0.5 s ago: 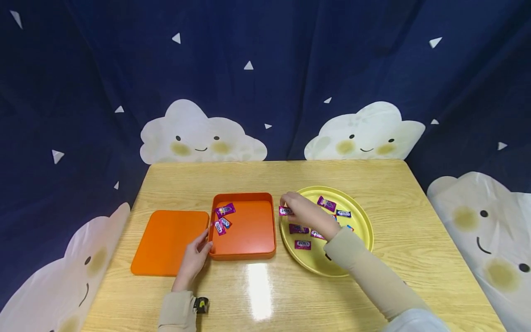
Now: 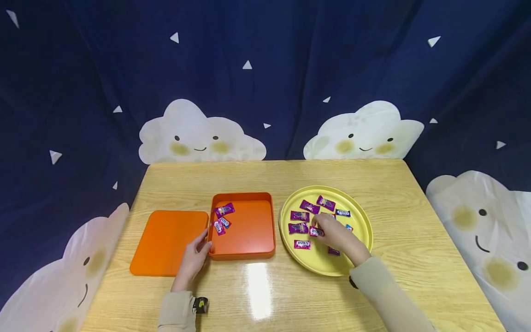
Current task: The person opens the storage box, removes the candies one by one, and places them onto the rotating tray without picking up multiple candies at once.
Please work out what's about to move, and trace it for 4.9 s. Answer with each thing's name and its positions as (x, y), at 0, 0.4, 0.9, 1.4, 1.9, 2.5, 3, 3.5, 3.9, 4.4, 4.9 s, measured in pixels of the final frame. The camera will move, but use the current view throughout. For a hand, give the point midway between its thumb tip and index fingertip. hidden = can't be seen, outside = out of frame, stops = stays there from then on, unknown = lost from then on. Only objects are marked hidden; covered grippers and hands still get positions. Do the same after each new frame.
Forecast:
small pink candy with white label: (316, 231) (320, 244) (318, 249) stops
right hand: (314, 232) (321, 245) (320, 250) (320, 250) (309, 212) (267, 203) (234, 210) (221, 219) (221, 223) stops

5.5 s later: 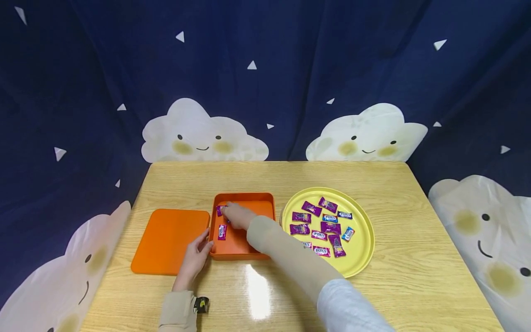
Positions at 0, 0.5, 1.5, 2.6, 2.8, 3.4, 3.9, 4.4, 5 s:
small blue candy: (227, 221) (247, 206) (329, 220) (349, 245) (349, 246) (349, 247) (353, 249) stops
right hand: (229, 221) (248, 208) (331, 221) (352, 246) (350, 246) (349, 246) (321, 211) (275, 195) (237, 208)

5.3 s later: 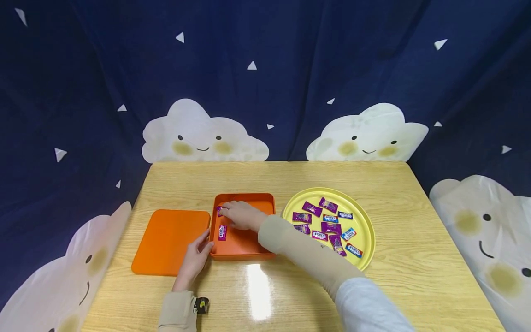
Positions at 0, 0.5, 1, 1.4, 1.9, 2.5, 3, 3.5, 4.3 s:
small pink candy with white label: (222, 232) (222, 232) hidden hidden hidden (224, 232) (240, 212) (276, 201) (315, 214)
right hand: (225, 219) (220, 232) (222, 240) (222, 238) (223, 235) (224, 231) (242, 215) (277, 204) (315, 218)

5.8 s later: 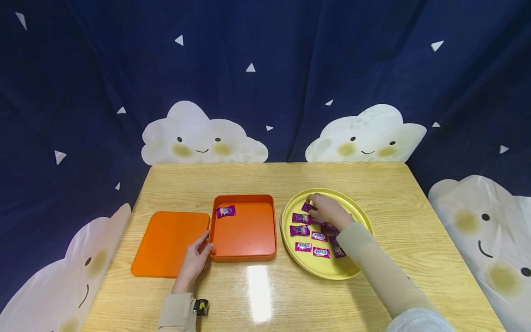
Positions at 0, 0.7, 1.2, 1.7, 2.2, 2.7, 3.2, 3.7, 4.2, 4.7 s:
right hand: (310, 208) (277, 191) (246, 195) (227, 206) (224, 211) (226, 215) (226, 214) (228, 215) (226, 215) (238, 214)

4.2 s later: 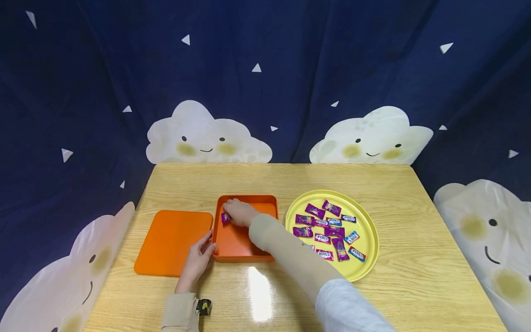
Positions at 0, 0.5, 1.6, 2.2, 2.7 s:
larger purple candy: (227, 218) (238, 214) (311, 235) (322, 263) (323, 266)
right hand: (230, 215) (241, 214) (311, 235) (324, 263) (326, 267)

